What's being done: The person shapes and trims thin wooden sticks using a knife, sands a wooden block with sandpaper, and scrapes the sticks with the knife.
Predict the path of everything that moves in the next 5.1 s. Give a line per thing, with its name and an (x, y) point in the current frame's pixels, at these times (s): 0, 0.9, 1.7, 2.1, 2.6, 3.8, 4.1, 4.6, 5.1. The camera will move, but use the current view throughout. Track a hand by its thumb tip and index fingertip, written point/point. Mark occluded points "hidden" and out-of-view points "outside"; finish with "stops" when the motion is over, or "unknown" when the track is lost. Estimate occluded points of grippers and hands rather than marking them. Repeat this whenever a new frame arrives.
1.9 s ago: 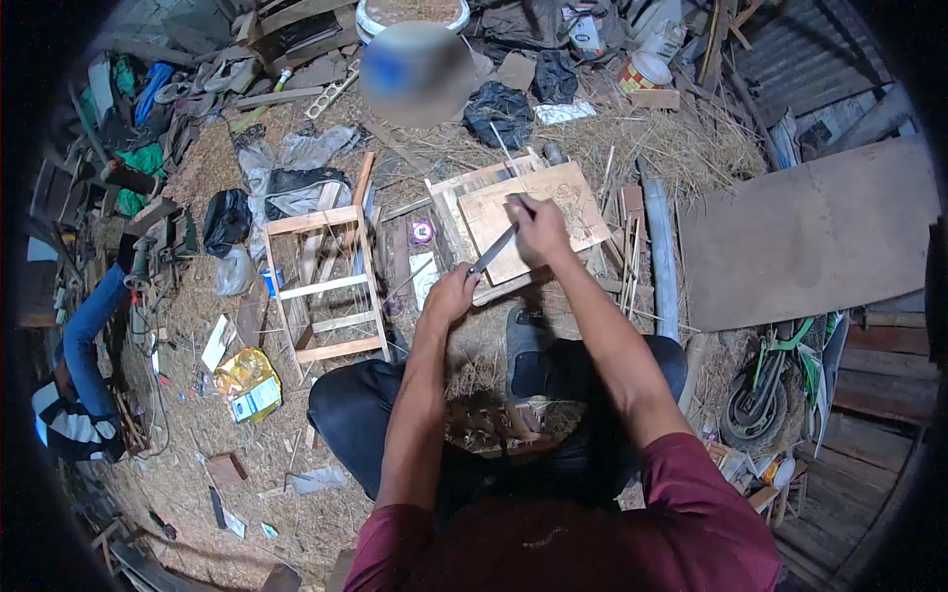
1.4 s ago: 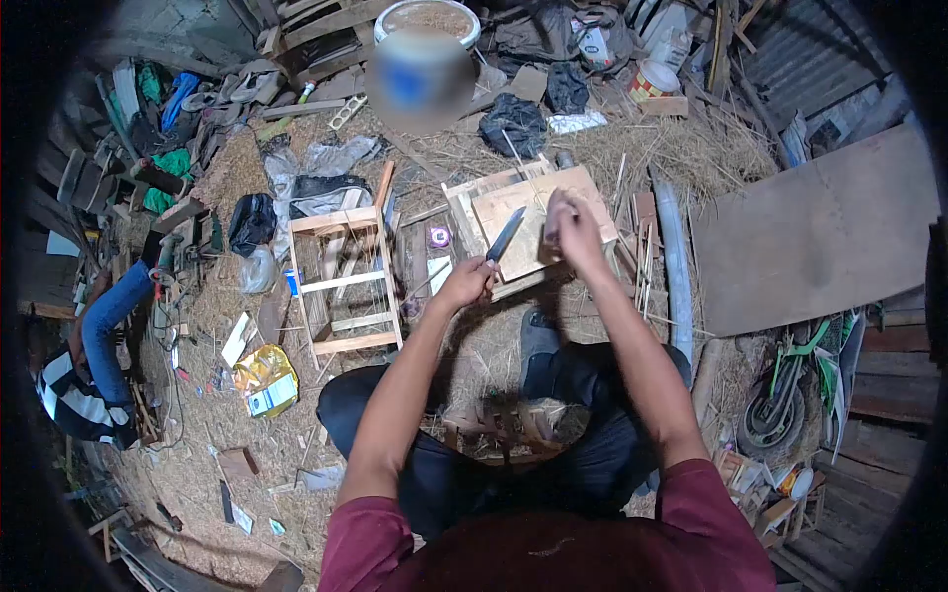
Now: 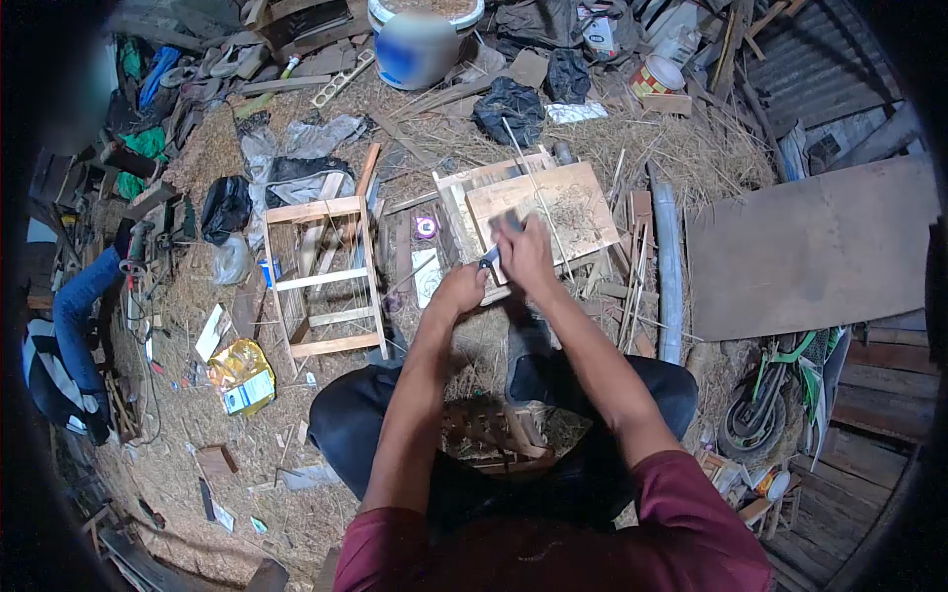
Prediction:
knife with black handle: (487, 259) (514, 235) (496, 253) (495, 255) (486, 267) (503, 246) (503, 246) (494, 258) (486, 267)
dark sandpaper block: (508, 225) (502, 246) (527, 216) (530, 216) (512, 244) (489, 256) (491, 258) (529, 223) (508, 247)
right hand: (501, 236)/(503, 218) (495, 261)/(491, 246) (517, 227)/(522, 211) (520, 224)/(525, 209) (507, 253)/(510, 243) (483, 273)/(477, 259) (484, 272)/(482, 257) (520, 231)/(524, 216) (503, 261)/(507, 242)

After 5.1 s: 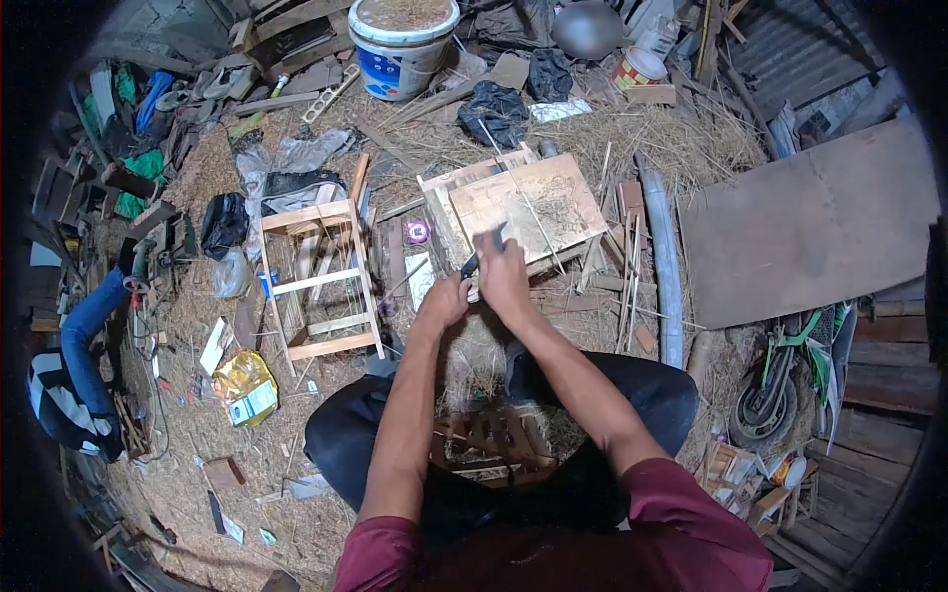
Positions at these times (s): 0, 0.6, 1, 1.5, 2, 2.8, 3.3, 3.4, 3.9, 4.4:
knife with black handle: (472, 263) (470, 265) (486, 243) (481, 252) (475, 261) (473, 262) (490, 238) (480, 253) (475, 260) (416, 205)
dark sandpaper block: (490, 240) (488, 232) (473, 258) (509, 207) (493, 239) (489, 219) (482, 246) (508, 208) (490, 247) (487, 228)
left hand: (467, 280)/(461, 282) (467, 279)/(460, 285) (471, 279)/(464, 283) (469, 281)/(460, 283) (469, 279)/(461, 285) (468, 280)/(458, 284) (470, 279)/(461, 283) (469, 280)/(459, 284) (470, 279)/(459, 283) (418, 231)/(418, 249)
right hand: (486, 254)/(489, 235) (481, 248)/(476, 230) (462, 276)/(456, 255) (501, 219)/(503, 205) (492, 251)/(495, 236) (482, 239)/(476, 220) (481, 258)/(479, 240) (503, 217)/(506, 203) (487, 254)/(490, 237) (486, 235)/(502, 225)

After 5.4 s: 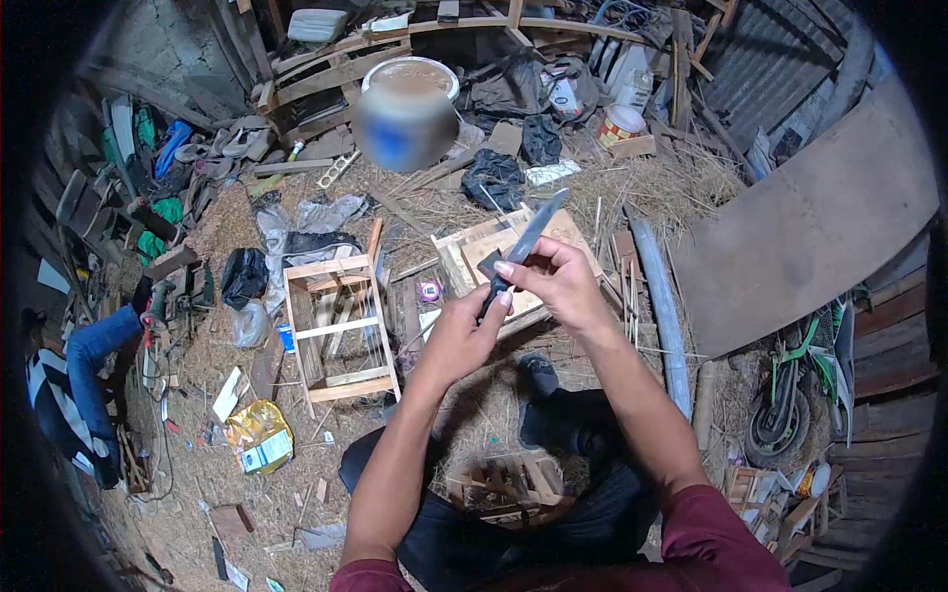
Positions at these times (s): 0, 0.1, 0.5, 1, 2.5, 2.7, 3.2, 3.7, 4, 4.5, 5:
knife with black handle: (518, 253) (519, 255) (517, 255) (525, 258) (442, 255) (436, 260) (406, 275) (403, 254) (418, 249) (444, 215) (519, 233)
dark sandpaper block: (492, 265) (492, 265) (496, 268) (498, 267) (499, 274) (499, 274) (471, 262) (449, 226) (450, 234) (463, 234) (463, 234)
thin wooden stick: (507, 221) (507, 221) (507, 221) (507, 221) (530, 246) (515, 225) (443, 219) (412, 202) (401, 221) (452, 166) (493, 200)
left hand: (506, 299)/(501, 309) (509, 297)/(501, 306) (510, 295)/(500, 303) (509, 296)/(498, 301) (446, 277)/(457, 276) (437, 283)/(447, 285) (413, 289)/(419, 297) (411, 271)/(417, 275) (425, 266)/(433, 269) (454, 233)/(462, 233) (511, 284)/(507, 269)
right hand: (505, 266)/(505, 257) (503, 266)/(504, 259) (505, 252)/(505, 258) (517, 243)/(512, 263) (552, 294)/(562, 283) (542, 280)/(548, 266) (480, 272)/(500, 265) (458, 224)/(464, 218) (455, 234)/(464, 228) (495, 220)/(483, 217) (512, 244)/(509, 252)

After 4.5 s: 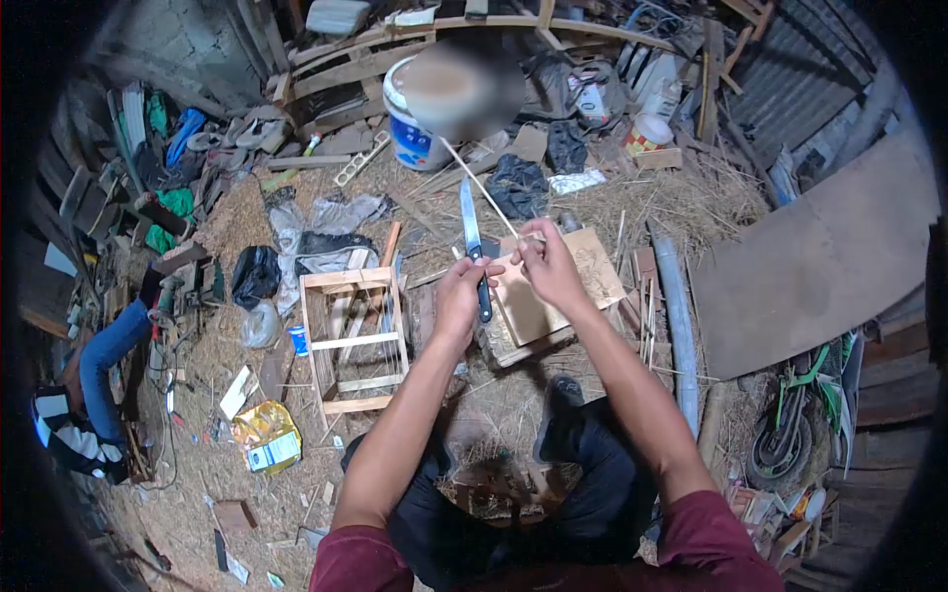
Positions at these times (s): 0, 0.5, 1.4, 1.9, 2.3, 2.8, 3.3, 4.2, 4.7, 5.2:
knife with black handle: (472, 240) (553, 268) (613, 282) (546, 298) (526, 339) (551, 328) (543, 339) (554, 322) (541, 329) (571, 306)
thin wooden stick: (487, 194) (526, 233) (484, 267) (531, 298) (538, 341) (527, 356) (523, 363) stops
left hand: (483, 260)/(490, 260) (541, 320)/(537, 303) (484, 287)/(499, 285) (526, 320)/(526, 314) (524, 363)/(531, 359) (514, 378)/(506, 377) (507, 390)/(499, 387) stops
right hand: (527, 248)/(514, 245) (546, 282)/(541, 288) (608, 301)/(595, 304) (561, 326)/(549, 294) (549, 358)/(548, 347) (571, 352)/(571, 344) (562, 354)/(560, 349) (571, 343)/(571, 337) (565, 349)/(562, 340) (589, 335)/(586, 327)

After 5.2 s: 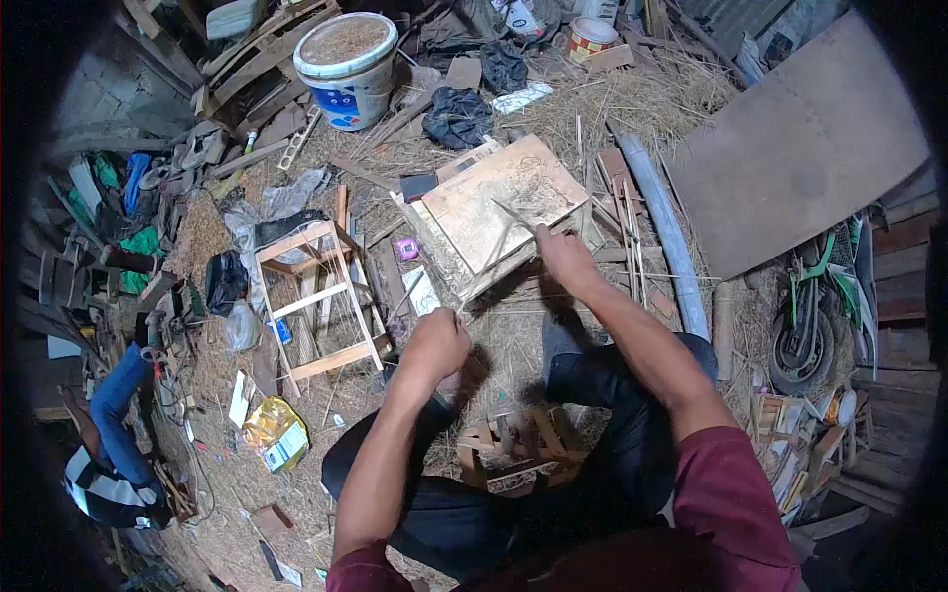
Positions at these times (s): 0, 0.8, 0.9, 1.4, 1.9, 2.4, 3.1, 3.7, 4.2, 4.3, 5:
knife with black handle: (521, 221) (460, 283) (469, 268) (493, 255) (468, 275) (473, 274) (561, 209) (574, 365) (584, 364) (582, 363) (621, 319)
thin wooden stick: (468, 296) (450, 293) (452, 291) (453, 291) (450, 297) (453, 297) (510, 260) (593, 352) (605, 353) (606, 349) (567, 453)
left hand: (454, 325)/(454, 329) (444, 296)/(456, 309) (447, 293)/(459, 307) (444, 298)/(456, 309) (439, 302)/(454, 307) (439, 304)/(458, 308) (486, 311)/(506, 315) (578, 379)/(584, 394) (595, 382)/(588, 397) (591, 385)/(583, 401) (537, 501)/(538, 521)
right hand: (549, 248)/(545, 240) (483, 289)/(492, 282) (492, 273)/(503, 270) (517, 264)/(524, 265) (493, 284)/(500, 282) (498, 285)/(505, 283) (614, 218)/(607, 247) (622, 360)/(629, 359) (628, 355)/(633, 361) (627, 354)/(633, 360) (655, 334)/(655, 338)

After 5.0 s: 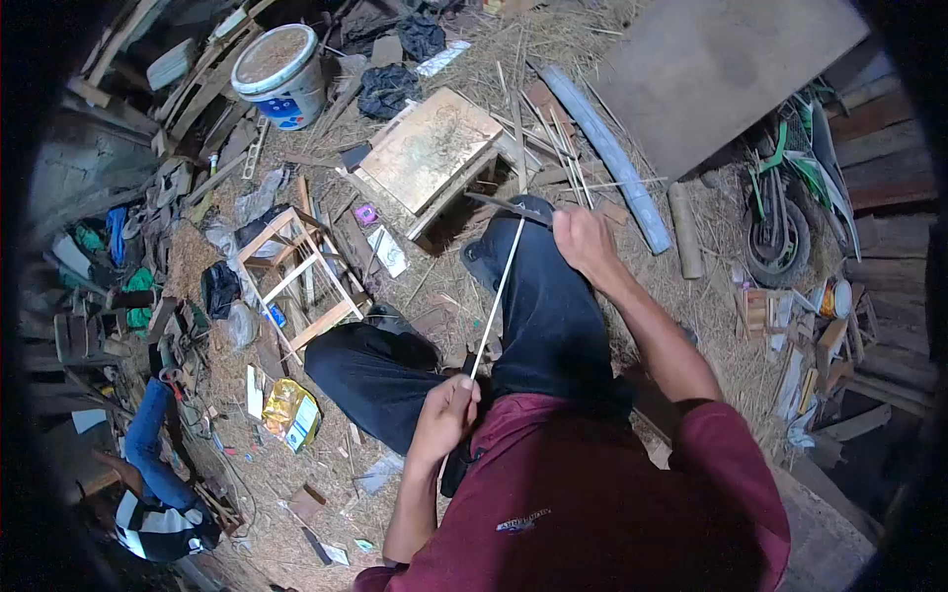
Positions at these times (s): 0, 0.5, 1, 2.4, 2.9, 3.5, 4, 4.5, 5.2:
knife with black handle: (524, 212) (490, 247) (495, 239) (493, 238) (504, 219) (494, 255) (508, 231) (528, 205) (512, 230)
thin wooden stick: (487, 329) (500, 260) (498, 272) (489, 230) (484, 351) (502, 246) (487, 325) (466, 339) (498, 292)
left hand: (470, 376)/(479, 399) (495, 270)/(509, 287) (493, 299)/(497, 310) (486, 254)/(487, 271) (461, 407)/(465, 423) (496, 259)/(506, 281) (475, 354)/(479, 380) (447, 393)/(451, 421) (489, 316)/(495, 332)
right hand: (557, 216)/(565, 224) (523, 240)/(539, 251) (526, 230)/(539, 240) (527, 228)/(541, 238) (537, 215)/(552, 229) (530, 243)/(542, 253) (542, 228)/(555, 242) (560, 209)/(565, 228) (545, 227)/(555, 240)

